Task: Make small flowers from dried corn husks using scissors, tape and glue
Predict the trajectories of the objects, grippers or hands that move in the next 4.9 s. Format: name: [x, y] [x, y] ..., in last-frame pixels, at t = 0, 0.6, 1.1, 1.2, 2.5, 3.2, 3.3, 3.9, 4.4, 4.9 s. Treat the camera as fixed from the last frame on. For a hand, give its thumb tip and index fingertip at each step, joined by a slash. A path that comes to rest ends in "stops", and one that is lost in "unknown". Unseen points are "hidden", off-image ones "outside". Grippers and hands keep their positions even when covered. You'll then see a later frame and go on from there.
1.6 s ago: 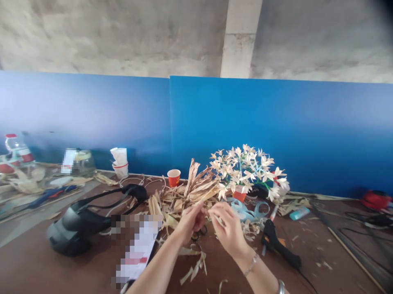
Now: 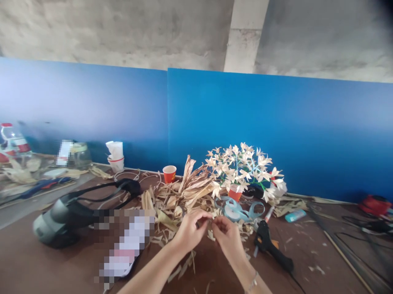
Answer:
left hand: [206, 221]/[213, 219] [209, 222]/[213, 223] [205, 221]/[206, 229] [205, 216]/[202, 229] [208, 218]/[210, 215] [208, 218]/[209, 218] [207, 218]/[209, 218] [208, 219]/[207, 222] [210, 214]/[210, 217] [210, 215]/[207, 224]
right hand: [210, 224]/[211, 228] [214, 218]/[214, 228] [213, 223]/[211, 227] [214, 222]/[212, 223] [218, 221]/[214, 222] [219, 220]/[216, 221] [219, 219]/[216, 221] [220, 219]/[218, 221] [212, 221]/[212, 227] [215, 220]/[212, 218]

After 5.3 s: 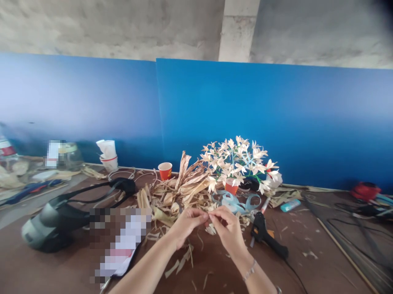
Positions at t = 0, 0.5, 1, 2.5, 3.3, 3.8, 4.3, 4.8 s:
right hand: [212, 215]/[208, 217] [215, 211]/[213, 215] [215, 211]/[217, 219] [213, 213]/[214, 221] [214, 211]/[219, 222] [214, 209]/[220, 221] [263, 233]/[267, 220] [216, 211]/[214, 217]

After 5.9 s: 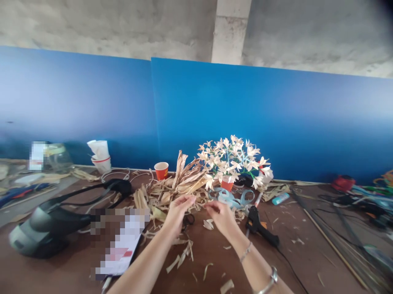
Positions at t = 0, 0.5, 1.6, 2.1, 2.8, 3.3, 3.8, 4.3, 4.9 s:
small corn husk flower piece: [198, 200] [187, 192] [181, 192] [184, 194] [191, 199] [192, 201] [190, 201] [196, 207] [206, 206]
black-handled scissors: [188, 220] [183, 219] [190, 263] [191, 241] [210, 215] [202, 216] [203, 220] [189, 237] [191, 242]
left hand: [196, 200]/[195, 200] [187, 195]/[186, 196] [181, 193]/[179, 196] [184, 196]/[182, 199] [189, 205]/[185, 207] [190, 207]/[186, 207] [189, 201]/[185, 204] [195, 205]/[192, 206] [206, 211]/[204, 214]
right hand: [207, 206]/[203, 210] [189, 221]/[187, 211] [198, 261]/[194, 245] [203, 244]/[196, 235] [212, 224]/[208, 217] [204, 223]/[199, 215] [205, 226]/[201, 221] [192, 242]/[191, 228] [207, 200]/[208, 206]

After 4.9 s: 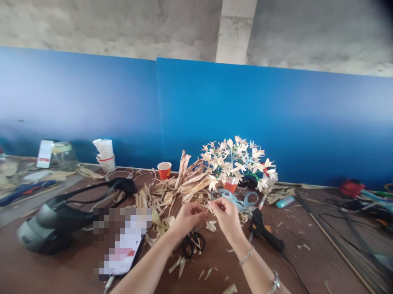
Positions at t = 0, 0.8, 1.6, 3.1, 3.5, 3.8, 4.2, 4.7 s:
black hot glue gun: [263, 231] [258, 223] [226, 221] [227, 222] [228, 222] [232, 218] [245, 230] [266, 231]
right hand: [210, 202]/[211, 208] [256, 225]/[258, 216] [221, 220]/[223, 224] [224, 223]/[223, 225] [224, 224]/[223, 225] [225, 218]/[227, 223] [253, 237]/[247, 227] [238, 222]/[233, 222]

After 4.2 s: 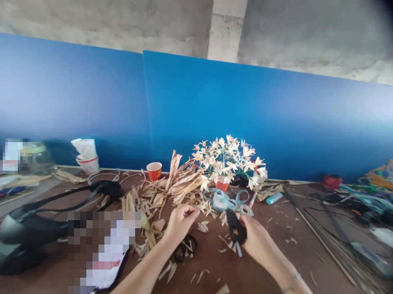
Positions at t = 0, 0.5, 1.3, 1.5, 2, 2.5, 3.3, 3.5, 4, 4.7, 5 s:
black hot glue gun: [236, 229] [256, 229] stops
left hand: [197, 211]/[199, 214] [197, 209]/[198, 212] [199, 211]/[200, 215] [202, 213]/[201, 220] [202, 216]/[201, 221] [201, 217]/[200, 221] [200, 212]/[201, 217] [200, 212]/[202, 217] [206, 214]/[205, 220] stops
right hand: [244, 235]/[239, 225] [229, 220]/[224, 221] [208, 209]/[206, 211] [207, 209]/[205, 211] [208, 210]/[204, 212] [207, 211]/[205, 212] [209, 211]/[209, 203] [210, 209]/[209, 202] [208, 210]/[205, 210] [209, 211]/[211, 218] [209, 211]/[208, 216]

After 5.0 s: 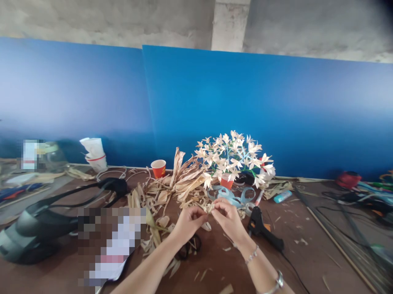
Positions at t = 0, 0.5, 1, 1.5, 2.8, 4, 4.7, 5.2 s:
small corn husk flower piece: [209, 208] [209, 208] [208, 207] [204, 202] [203, 204] [201, 200] stops
black hot glue gun: [262, 229] [262, 229] [260, 226] [258, 224] [218, 223] [256, 223] [261, 228] [261, 228]
left hand: [211, 215]/[207, 220] [211, 215]/[207, 220] [207, 211]/[207, 217] [204, 207]/[205, 210] [204, 207]/[203, 211] [202, 205]/[202, 208] stops
right hand: [213, 209]/[212, 214] [213, 209]/[212, 216] [235, 209]/[232, 208] [269, 233]/[265, 221] [219, 227]/[217, 227] [263, 234]/[260, 225] [211, 221]/[211, 225] [213, 223]/[211, 226]

